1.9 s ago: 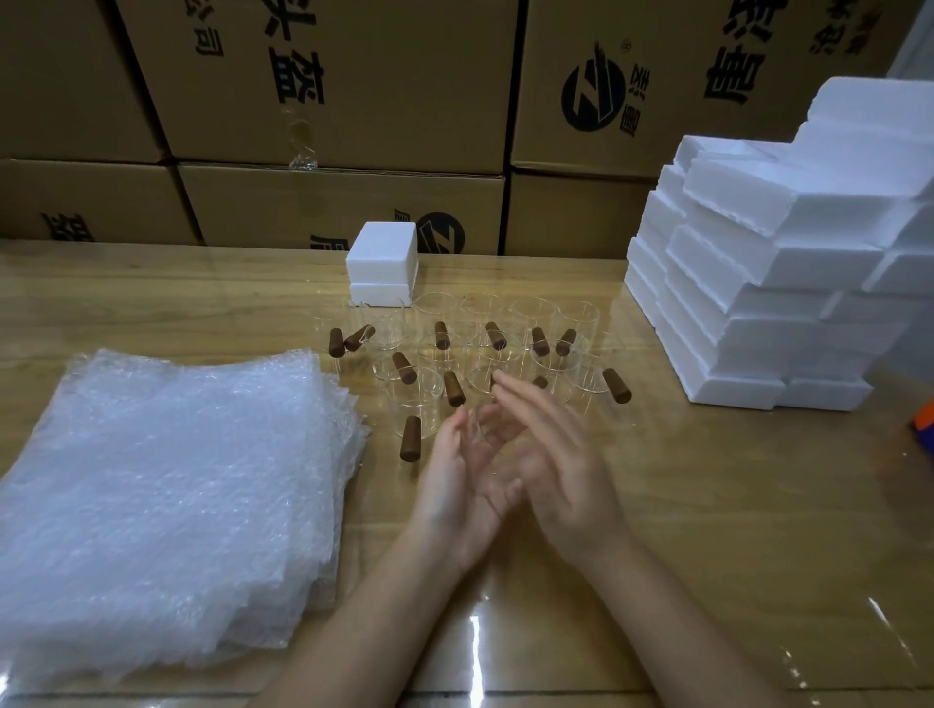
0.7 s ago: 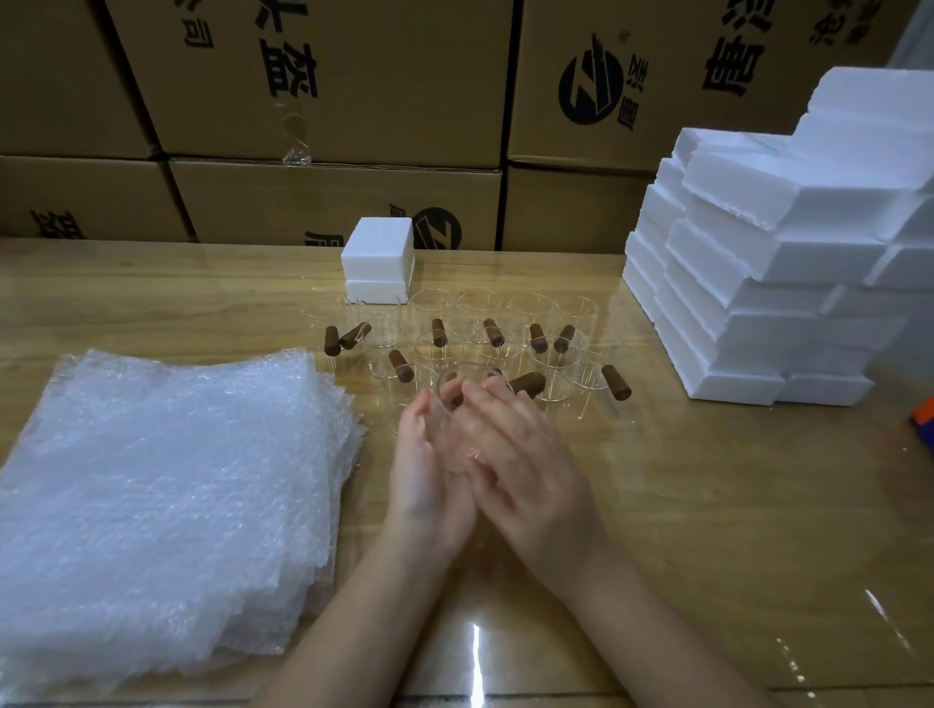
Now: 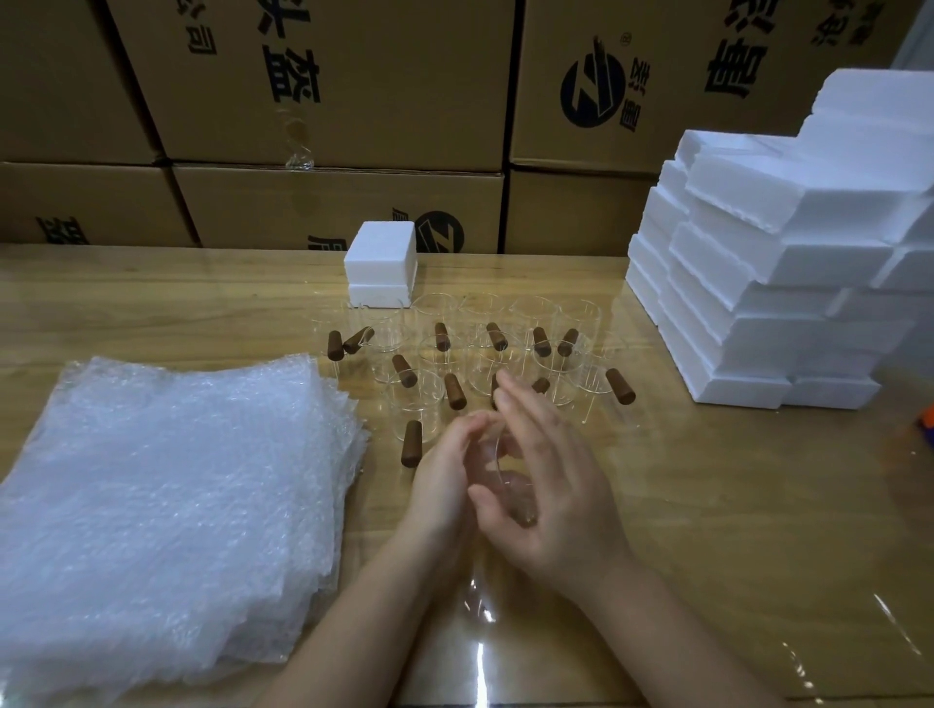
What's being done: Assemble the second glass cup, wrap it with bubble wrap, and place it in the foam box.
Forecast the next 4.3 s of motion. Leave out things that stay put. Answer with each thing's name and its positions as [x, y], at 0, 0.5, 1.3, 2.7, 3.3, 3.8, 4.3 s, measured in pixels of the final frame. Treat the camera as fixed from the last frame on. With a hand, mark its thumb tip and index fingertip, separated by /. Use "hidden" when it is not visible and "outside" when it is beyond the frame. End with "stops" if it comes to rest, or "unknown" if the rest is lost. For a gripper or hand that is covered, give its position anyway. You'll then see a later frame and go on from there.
glass cup with wooden handle: [499, 470] [497, 480] [508, 430] [610, 364] [564, 383] [636, 358] [642, 345]
bubble wrap sheet: [182, 496] [182, 496] [182, 496] [450, 381] [471, 480] [504, 455] [500, 442]
bubble wrap sheet: hidden hidden hidden [267, 438] [329, 486] [320, 469] [309, 446]
left hand: [483, 414]/[523, 418] [497, 418]/[536, 434] [481, 391]/[511, 404] [432, 457]/[455, 459] [443, 424]/[444, 408] unknown
right hand: [475, 467]/[500, 386] [499, 460]/[471, 436] [489, 475]/[487, 409] [590, 392]/[573, 412] [508, 442]/[538, 444] [570, 416]/[596, 417] [552, 411]/[586, 408]

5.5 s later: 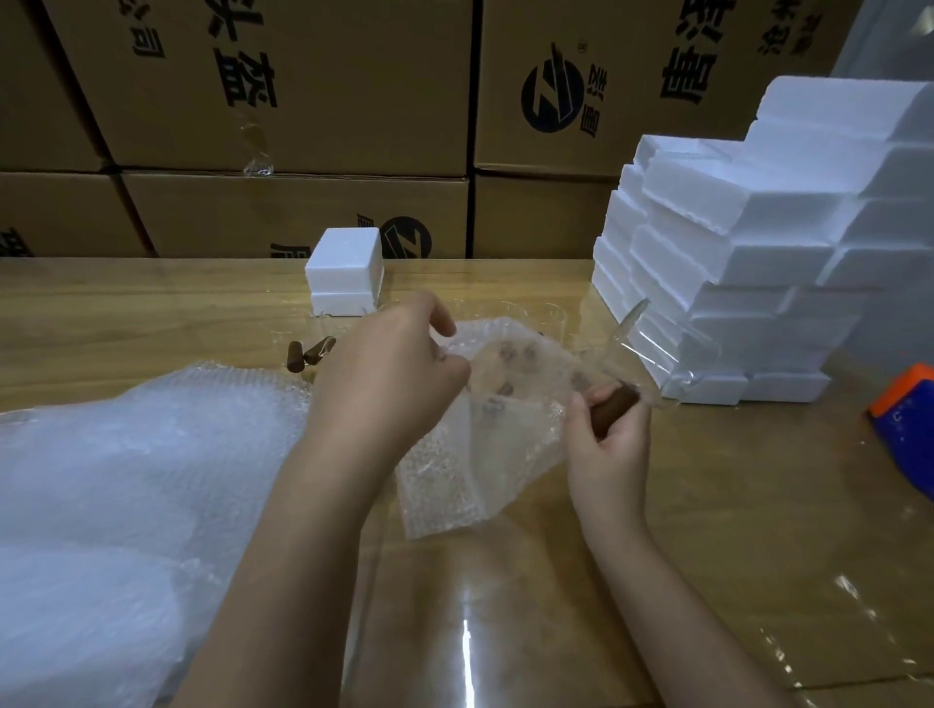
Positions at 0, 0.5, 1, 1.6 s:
glass cup with wooden handle: [654, 353] [528, 377] [573, 376] [524, 413]
bubble wrap sheet: [489, 423] [496, 403] [501, 414] [509, 409]
left hand: [450, 352]/[453, 331] [483, 308]/[484, 302] [471, 347]/[473, 355] [509, 355]/[513, 364]
right hand: [575, 393]/[591, 399] [525, 414]/[548, 422] [603, 391]/[597, 435] [538, 436]/[523, 465]

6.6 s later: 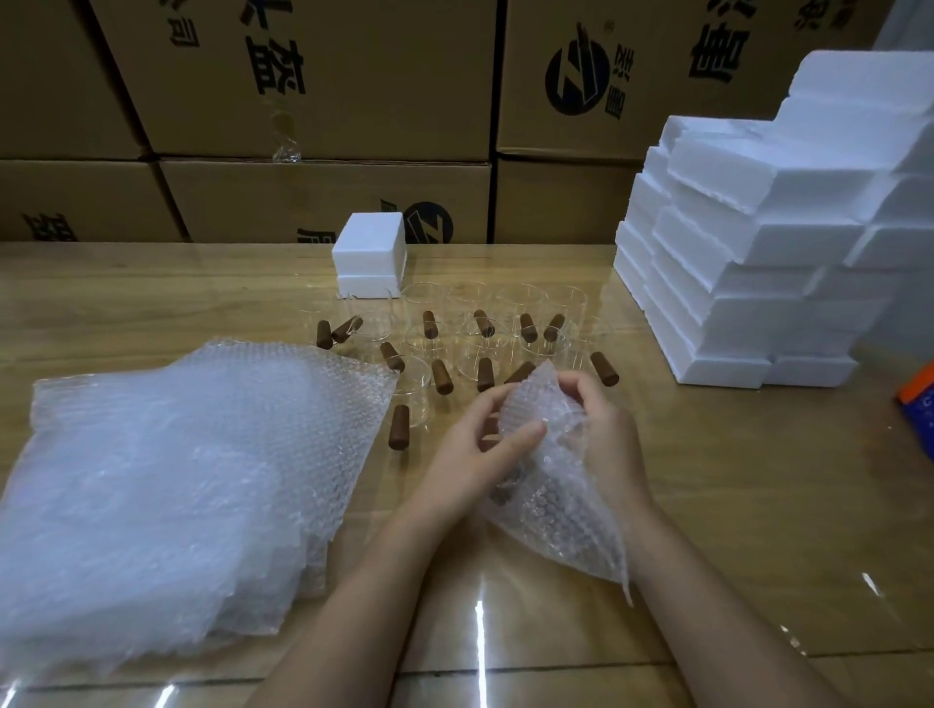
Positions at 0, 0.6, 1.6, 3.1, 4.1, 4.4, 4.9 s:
glass cup with wooden handle: [540, 431] [511, 431] [505, 429] [492, 431] [492, 418] stops
bubble wrap sheet: [555, 474] [515, 465] [505, 451] [492, 440] [497, 430] [489, 424] [491, 421]
left hand: [551, 425]/[537, 387] [492, 428]/[503, 384] [501, 419]/[496, 367] [479, 412]/[466, 369] [466, 418]/[479, 362] [459, 412]/[465, 380] [464, 411]/[470, 379]
right hand: [558, 410]/[546, 381] [516, 419]/[522, 376] [507, 430]/[513, 380] [463, 469]/[492, 360] [522, 436]/[505, 365] [497, 461]/[490, 363] [494, 432]/[493, 371]

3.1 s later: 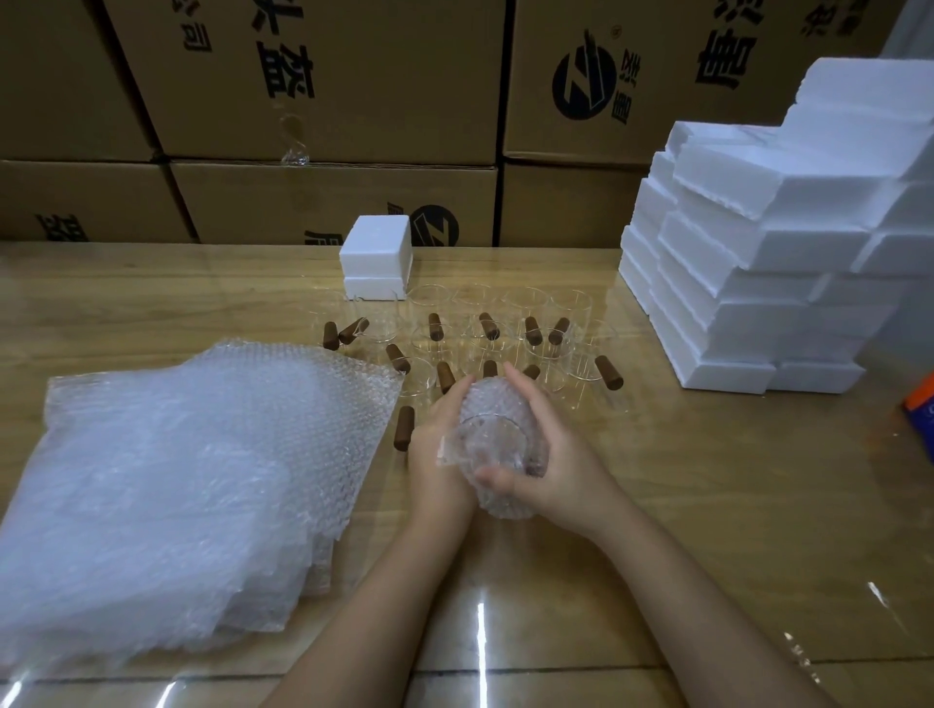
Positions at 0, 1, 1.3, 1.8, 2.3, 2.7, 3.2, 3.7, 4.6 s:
glass cup with wooden handle: [496, 434] [497, 420] [489, 418] [494, 419] [531, 424] [511, 428] [524, 429] [512, 427] [519, 454]
bubble wrap sheet: [496, 442] [501, 432] [493, 426] [496, 423] [531, 421] [511, 425] [524, 426] [512, 424] [519, 454]
left hand: [484, 414]/[471, 371] [471, 420]/[484, 364] [464, 414]/[470, 382] [469, 413]/[475, 382] [520, 432]/[492, 376] [475, 441]/[490, 380] [491, 446]/[507, 406] [481, 432]/[489, 414] [560, 480]/[537, 420]
right hand: [468, 471]/[497, 362] [527, 438]/[509, 368] [501, 463]/[495, 366] [498, 434]/[498, 374] [549, 446]/[526, 375] [508, 442]/[503, 380] [539, 451]/[520, 384] [509, 438]/[528, 381] [497, 441]/[492, 464]

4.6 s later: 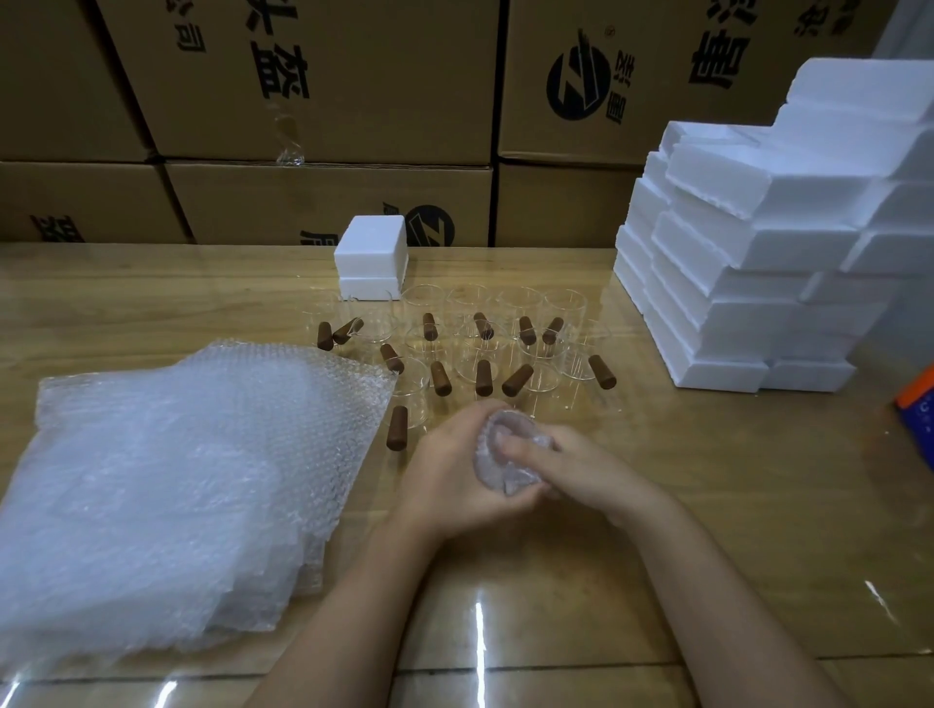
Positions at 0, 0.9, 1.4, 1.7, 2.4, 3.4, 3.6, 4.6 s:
glass cup with wooden handle: [511, 453] [490, 457] [497, 465] stops
bubble wrap sheet: [511, 453] [483, 454] [500, 468] [492, 468] [503, 476] [494, 470] [506, 475] [494, 474]
left hand: [551, 478]/[529, 419] [529, 473]/[502, 420] [531, 468]/[513, 425] [523, 473]/[508, 430] [533, 461]/[517, 431] [525, 465]/[516, 430] [536, 465]/[522, 426] [529, 470]/[519, 431]
right hand: [488, 440]/[485, 463] [469, 459]/[463, 482] [518, 420]/[495, 470] [492, 445]/[489, 497] [510, 428]/[505, 480] [497, 427]/[474, 470] [532, 396]/[479, 446] [483, 454]/[473, 498]

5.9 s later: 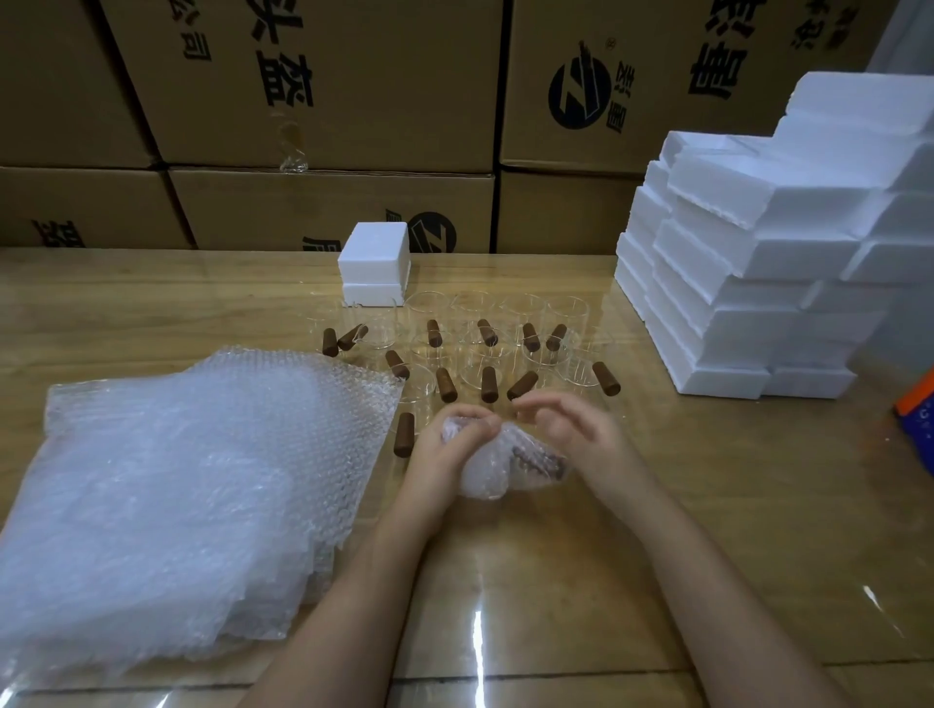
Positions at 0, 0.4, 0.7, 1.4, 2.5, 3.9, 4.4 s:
glass cup with wooden handle: [489, 457] [503, 451] [528, 455] [502, 436] [530, 487] [510, 469] [509, 463]
bubble wrap sheet: [499, 460] [503, 454] [528, 458] [502, 433] [530, 493] [521, 473] [518, 468]
white foam box half: [765, 193] [765, 193] [765, 193] [765, 193] [765, 193] [771, 181] [740, 168]
left hand: [506, 430]/[500, 419] [539, 461]/[511, 404] [562, 482]/[537, 396] [473, 448]/[483, 387] [552, 515]/[544, 432] [541, 466]/[514, 431] [545, 458]/[509, 422]
right hand: [528, 410]/[504, 412] [513, 443]/[508, 471] [524, 437]/[519, 440] [508, 440]/[514, 390] [505, 457]/[509, 488] [710, 198]/[756, 154] [767, 185]/[779, 172]

